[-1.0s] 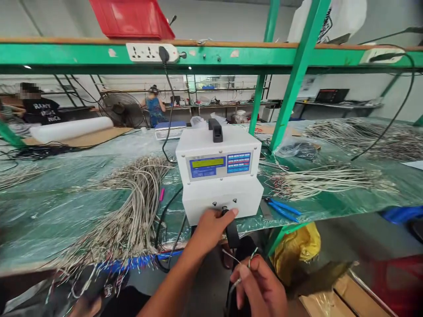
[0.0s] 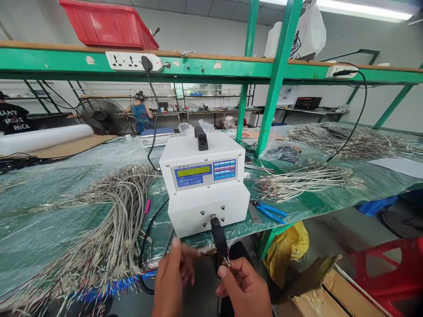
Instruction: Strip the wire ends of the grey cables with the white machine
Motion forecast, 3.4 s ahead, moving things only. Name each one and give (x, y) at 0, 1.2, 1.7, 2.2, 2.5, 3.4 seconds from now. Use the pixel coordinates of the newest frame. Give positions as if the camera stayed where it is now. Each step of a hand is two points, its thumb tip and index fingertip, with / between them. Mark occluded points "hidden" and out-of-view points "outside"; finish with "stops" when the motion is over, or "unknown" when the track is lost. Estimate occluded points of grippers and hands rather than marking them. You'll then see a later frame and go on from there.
grey cable with coloured wire ends: (227, 268) outside outside (229, 295) (228, 280) (227, 275)
left hand: (182, 235)/(202, 254) (218, 314)/(227, 301) (212, 298)/(218, 301) (206, 245)/(213, 256) (225, 218)/(208, 236) (194, 222)/(210, 253)

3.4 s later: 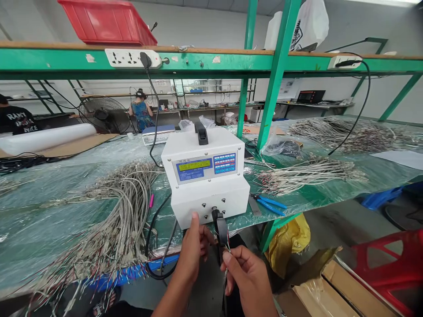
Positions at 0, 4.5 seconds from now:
grey cable with coloured wire ends: (227, 261) (134, 276)
left hand: (196, 213)/(211, 242) (111, 224)/(121, 216)
right hand: (225, 251)/(223, 268) (129, 273)/(128, 266)

